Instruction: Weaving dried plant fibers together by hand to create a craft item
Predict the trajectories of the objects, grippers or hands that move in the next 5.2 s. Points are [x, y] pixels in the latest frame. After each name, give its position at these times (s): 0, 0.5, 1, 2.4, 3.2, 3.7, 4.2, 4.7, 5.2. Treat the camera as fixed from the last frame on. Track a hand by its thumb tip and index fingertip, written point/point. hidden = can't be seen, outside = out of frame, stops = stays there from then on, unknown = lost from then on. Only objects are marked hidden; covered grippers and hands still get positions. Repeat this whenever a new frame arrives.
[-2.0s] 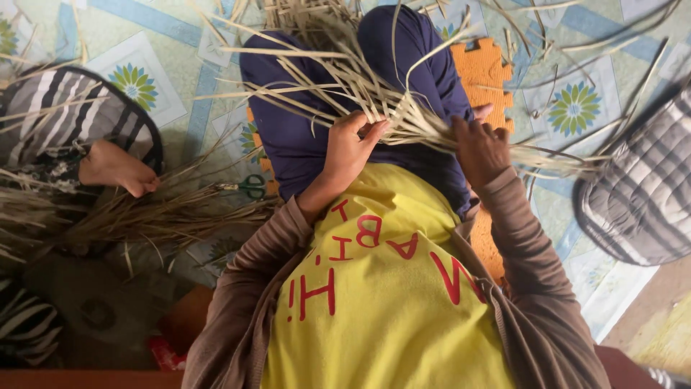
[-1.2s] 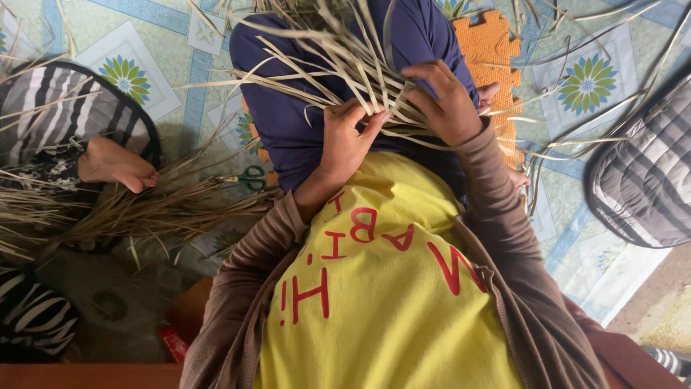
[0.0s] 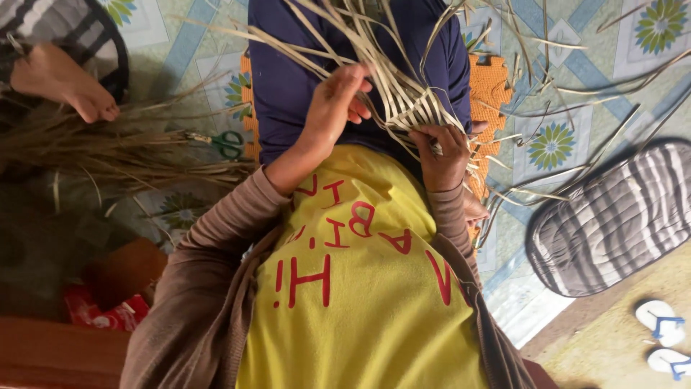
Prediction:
left hand: [356, 74]/[370, 71] [390, 124]/[389, 112] [391, 121]/[392, 117] [396, 92]/[383, 116] [404, 89]/[396, 93] [392, 126]/[385, 125] [388, 127]/[385, 124] [390, 128]/[395, 120] [391, 122]/[396, 119]
right hand: [412, 133]/[422, 129] [411, 132]/[425, 128] [412, 132]/[426, 128] [412, 131]/[425, 130] [415, 136]/[423, 132] [414, 131]/[423, 129] [419, 129]/[428, 129] [426, 126]/[433, 126] [441, 124]/[447, 120]

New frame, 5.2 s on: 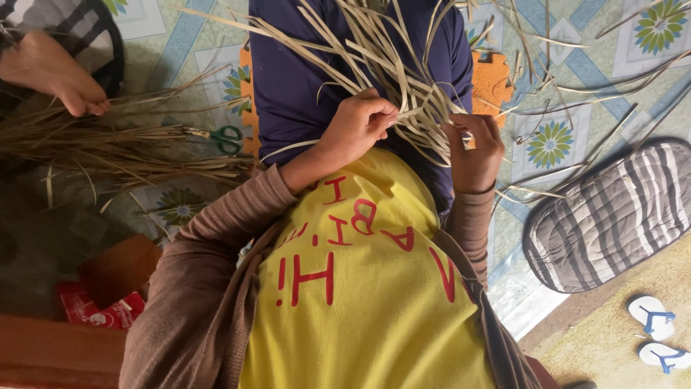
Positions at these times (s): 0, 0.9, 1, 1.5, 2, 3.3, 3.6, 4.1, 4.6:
left hand: [394, 118]/[399, 114] [394, 117]/[396, 114] [394, 116]/[396, 114] [391, 117]/[391, 113] [387, 100]/[376, 101] [404, 61]/[405, 73] [407, 59]/[405, 73] [403, 90]/[400, 96] [389, 129]/[384, 125]
right hand: [444, 121]/[450, 117] [432, 111]/[433, 111] [438, 108]/[439, 108] [437, 121]/[439, 119] [435, 129]/[436, 125] [425, 133]/[430, 133] [425, 135]/[430, 135] [426, 132]/[431, 131] [424, 129]/[429, 129]

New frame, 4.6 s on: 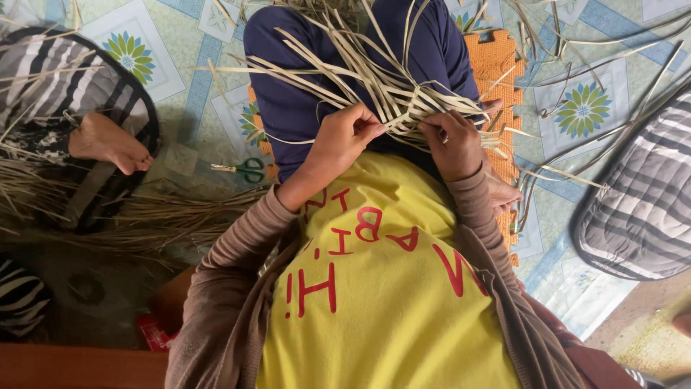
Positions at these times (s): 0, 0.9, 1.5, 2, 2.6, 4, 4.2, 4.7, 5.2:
left hand: [382, 131]/[376, 127] [394, 119]/[396, 116] [396, 121]/[399, 117] [396, 118]/[401, 114] [401, 121]/[398, 116] [399, 113]/[399, 112] [402, 117]/[399, 116] [401, 123]/[397, 120] [403, 116]/[405, 111]
right hand: [420, 123]/[425, 122] [400, 102]/[407, 102] [404, 142]/[404, 139] [402, 131]/[416, 125] [400, 112]/[406, 111] [410, 128]/[418, 124] [406, 115]/[416, 115] [409, 104]/[429, 107] [409, 125]/[414, 121]

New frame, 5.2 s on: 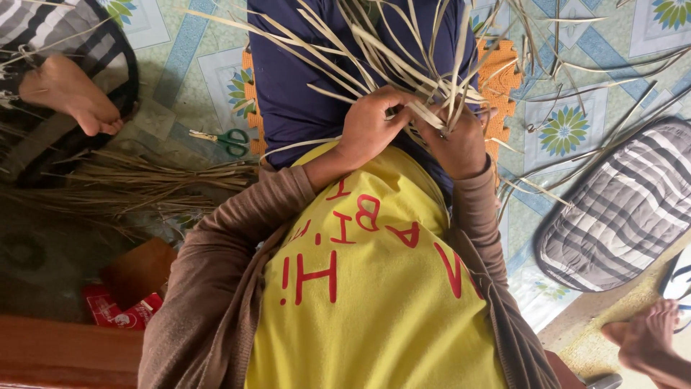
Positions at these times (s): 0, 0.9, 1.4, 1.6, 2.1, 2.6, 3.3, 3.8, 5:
left hand: [412, 108]/[415, 103] [413, 107]/[414, 106] [416, 109]/[412, 114] [413, 104]/[405, 116] [419, 97]/[402, 120] [419, 102]/[416, 108] [421, 103]/[415, 120] [419, 109]/[408, 123] [400, 118]/[394, 107]
right hand: [417, 118]/[424, 114] [423, 110]/[434, 116] [581, 142]/[550, 119] [534, 270]/[549, 251] [422, 164]/[422, 155] [435, 103]/[432, 95] [469, 111]/[461, 104] [375, 149]/[370, 145] [416, 108]/[422, 108]

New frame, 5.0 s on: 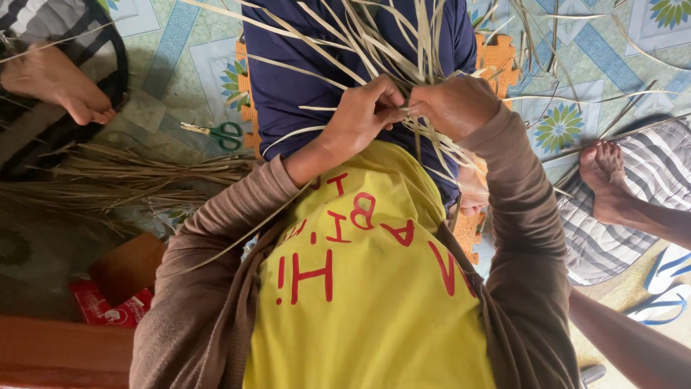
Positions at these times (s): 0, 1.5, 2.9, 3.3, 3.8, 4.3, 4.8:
partly woven bundle of dried plant strips: [415, 99] [427, 94] [428, 91] [429, 95] [430, 97] [430, 104] [425, 102]
left hand: [401, 117]/[395, 106] [416, 106]/[412, 108] [419, 101]/[423, 102] [422, 118]/[429, 108] [419, 114]/[423, 110] [420, 122]/[430, 113] [418, 118]/[426, 107]
right hand: [417, 107]/[422, 106] [445, 104]/[451, 97] [436, 106]/[426, 105] [431, 99]/[436, 98] [431, 128]/[427, 125] [435, 97]/[440, 96] [430, 97]/[438, 92]

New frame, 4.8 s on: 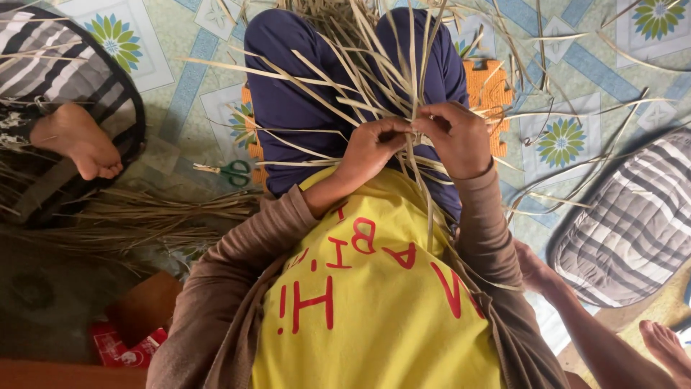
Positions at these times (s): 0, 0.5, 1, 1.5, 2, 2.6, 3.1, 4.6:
left hand: [408, 138]/[415, 127] [401, 130]/[403, 127] [402, 136]/[404, 139] [408, 139]/[403, 130] [410, 130]/[409, 138] [399, 167]/[380, 172] [402, 131]/[401, 133] [409, 139]/[408, 145]
right hand: [416, 118]/[422, 113] [409, 149]/[412, 144] [599, 251]/[568, 243] [400, 153]/[414, 143] [409, 155]/[423, 119] [410, 151]/[413, 117] [416, 152]/[418, 119] [414, 145]/[417, 144]

